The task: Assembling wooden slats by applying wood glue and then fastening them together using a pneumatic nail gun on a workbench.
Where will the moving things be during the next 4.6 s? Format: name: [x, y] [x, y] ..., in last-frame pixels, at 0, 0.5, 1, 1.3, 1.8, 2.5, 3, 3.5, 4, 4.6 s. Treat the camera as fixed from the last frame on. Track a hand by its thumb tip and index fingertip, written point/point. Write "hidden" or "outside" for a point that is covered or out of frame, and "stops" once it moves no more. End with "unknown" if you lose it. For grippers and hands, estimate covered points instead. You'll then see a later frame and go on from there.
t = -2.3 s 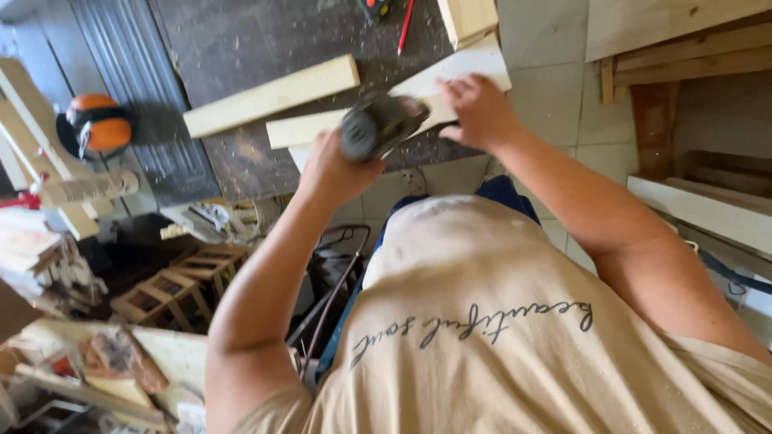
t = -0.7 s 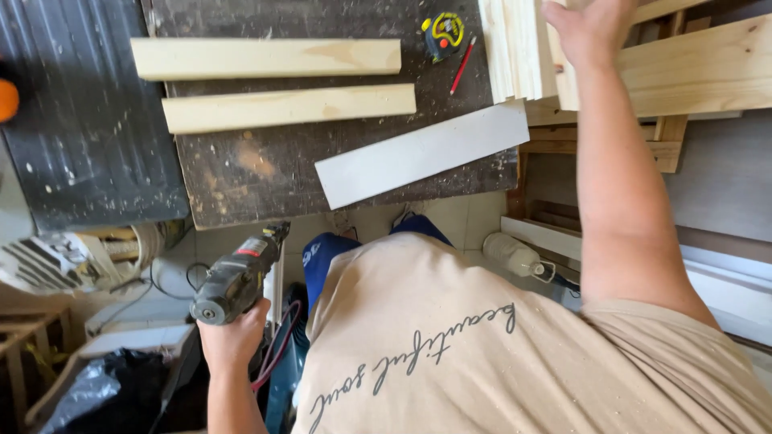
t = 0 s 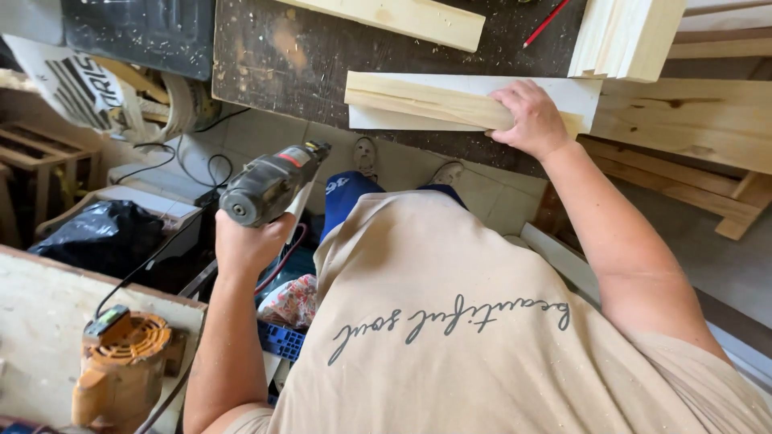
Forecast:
pneumatic nail gun: [271, 184] [317, 128] [339, 99] [414, 109] [460, 117] [540, 128] [294, 157] [296, 182] [357, 108] [465, 115]
pale wooden slat: [458, 105] [470, 108] [475, 116] [475, 116] [490, 124] [495, 115] [473, 101] [452, 123] [467, 121] [480, 120]
left hand: [281, 217]/[270, 212] [322, 174]/[301, 167] [334, 143]/[323, 140] [396, 144]/[378, 144] [434, 147]/[418, 150] [508, 152]/[500, 145] [313, 204]/[316, 214] [311, 217]/[309, 216] [354, 150]/[338, 149] [437, 147]/[427, 148]
right hand: [492, 134]/[493, 95] [490, 133]/[501, 97] [486, 137]/[499, 98] [485, 136]/[496, 96] [494, 148]/[511, 91] [528, 145]/[546, 96] [522, 141]/[529, 123] [501, 120]/[492, 110] [515, 141]/[521, 100] [503, 136]/[511, 99]

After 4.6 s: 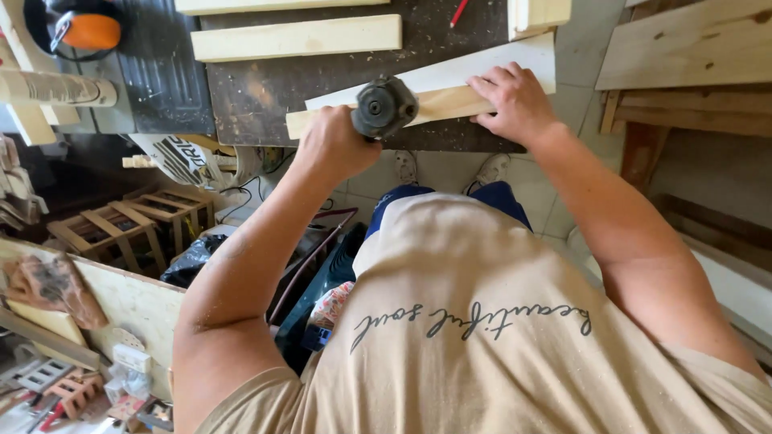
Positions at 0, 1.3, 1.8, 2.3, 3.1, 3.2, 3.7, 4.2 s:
pneumatic nail gun: [384, 108] [199, 204] [196, 206] [227, 191] [268, 166] [278, 145] [292, 126] [273, 118]
pale wooden slat: [416, 108] [313, 74] [299, 16] stops
left hand: [363, 143]/[357, 146] [227, 232]/[223, 246] [219, 225]/[217, 229] [244, 217]/[243, 227] [276, 201]/[272, 193] [283, 182]/[276, 183] [295, 162]/[285, 164] [282, 161]/[277, 159]
right hand: [474, 117]/[472, 79] [413, 89]/[406, 41] outside unknown

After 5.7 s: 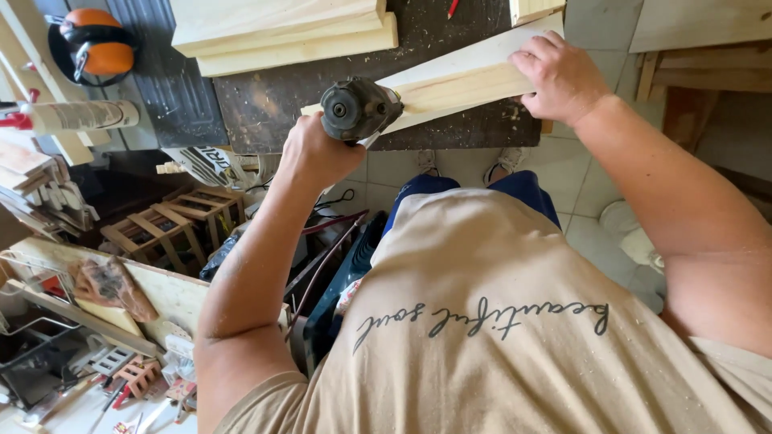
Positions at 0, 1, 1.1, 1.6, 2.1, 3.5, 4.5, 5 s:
pneumatic nail gun: [358, 110] [463, 77] [477, 74] [344, 123] [241, 197] [336, 111] [453, 76] [241, 198]
pale wooden slat: [428, 99] [417, 95] [415, 95] [428, 101] [410, 67] [423, 100] [409, 96] [344, 89]
left hand: [348, 147]/[342, 144] [440, 120]/[427, 116] [450, 112]/[440, 109] [352, 165]/[348, 150] [264, 224]/[268, 228] [330, 148]/[323, 149] [426, 118]/[411, 116] [262, 224]/[259, 221]
right hand: [524, 92]/[515, 59] [521, 100]/[518, 37] [523, 101]/[521, 37] [521, 114]/[519, 69] [511, 59]/[539, 55] [488, 110]/[494, 46] [499, 104]/[508, 42] [405, 100]/[395, 65]

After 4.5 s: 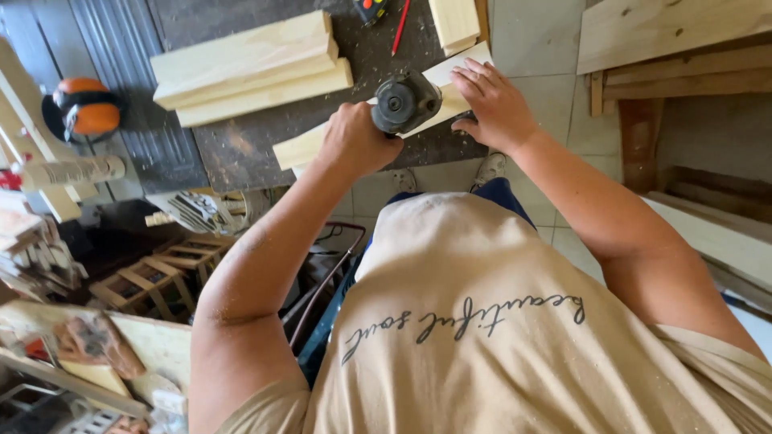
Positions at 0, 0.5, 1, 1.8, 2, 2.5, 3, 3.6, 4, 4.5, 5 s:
pneumatic nail gun: [404, 104] [220, 226] [236, 240] [244, 240] [254, 225] [250, 181] [313, 160] [418, 122] [346, 137] [220, 223] [235, 225]
pale wooden slat: [374, 127] [318, 126] [281, 114] stops
pale wooden slat with knots: hidden hidden outside [351, 144] [358, 142] [358, 140] [371, 137] [379, 133] [394, 122] [342, 122] [341, 139]
left hand: [384, 142]/[372, 141] [240, 249]/[238, 247] [248, 262]/[250, 260] [256, 261]/[250, 275] [264, 251]/[260, 260] [261, 212]/[256, 217] [309, 192]/[302, 195] [400, 153]/[394, 152] [345, 177]/[343, 164] [244, 249]/[239, 237] [245, 257]/[242, 247]
right hand: [453, 127]/[452, 74] [372, 130]/[358, 101] outside [433, 141]/[417, 114] [436, 139]/[421, 108] [443, 139]/[428, 102] [435, 142]/[420, 104] [475, 151]/[489, 80] [453, 143]/[442, 90] [436, 117]/[434, 86] [407, 119]/[404, 104]

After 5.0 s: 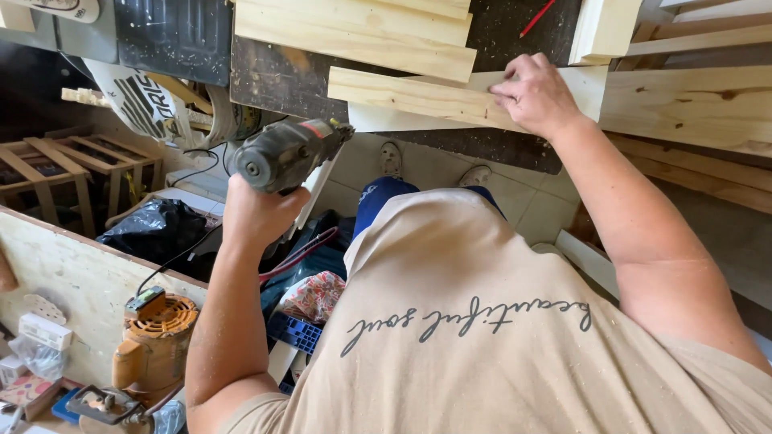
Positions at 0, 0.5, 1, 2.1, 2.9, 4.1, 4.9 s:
pneumatic nail gun: [289, 153] [354, 80] [482, 84] [455, 116] [245, 153] [280, 160] [221, 139]
pale wooden slat with knots: [437, 100] [447, 103] [461, 104] [451, 95] [346, 1] stops
pale wooden slat: hidden hidden hidden hidden outside [446, 103] [453, 102]
left hand: [295, 195]/[286, 181] [334, 125]/[323, 128] [411, 132]/[386, 122] [379, 159]/[375, 134] [277, 205]/[271, 201] [295, 205]/[289, 195] [260, 176]/[253, 178]
right hand: [490, 105]/[489, 89] [504, 132]/[511, 93] [516, 139]/[528, 93] [495, 133]/[509, 92] outside [530, 123]/[533, 81] [545, 120]/[549, 84]

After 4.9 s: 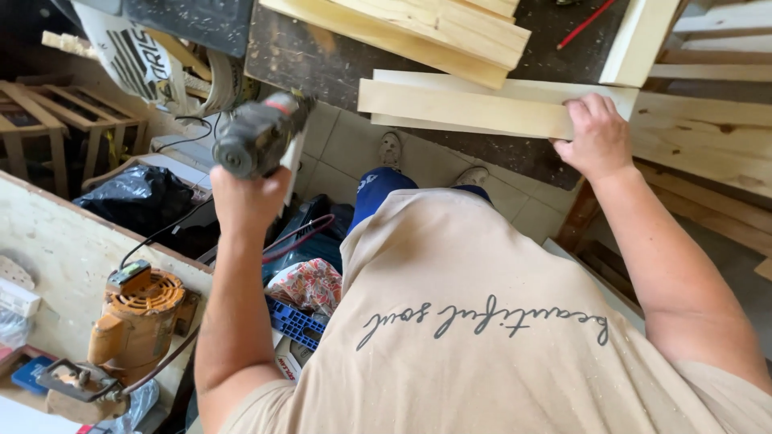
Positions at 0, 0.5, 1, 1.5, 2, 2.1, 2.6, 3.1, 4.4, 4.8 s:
pneumatic nail gun: [259, 135] [130, 17] outside outside stops
pale wooden slat: [473, 111] [481, 117] [483, 128] [469, 126] [465, 123] [463, 122] [465, 116] stops
left hand: [277, 167]/[269, 167] outside unknown
right hand: [560, 142]/[570, 108] [562, 154]/[573, 115] [565, 161]/[573, 121] [580, 169]/[587, 132] [578, 163]/[583, 131] [578, 163]/[582, 133] [582, 147]/[578, 136] [578, 134]/[572, 127] [547, 147]/[553, 125] [541, 152]/[556, 125]

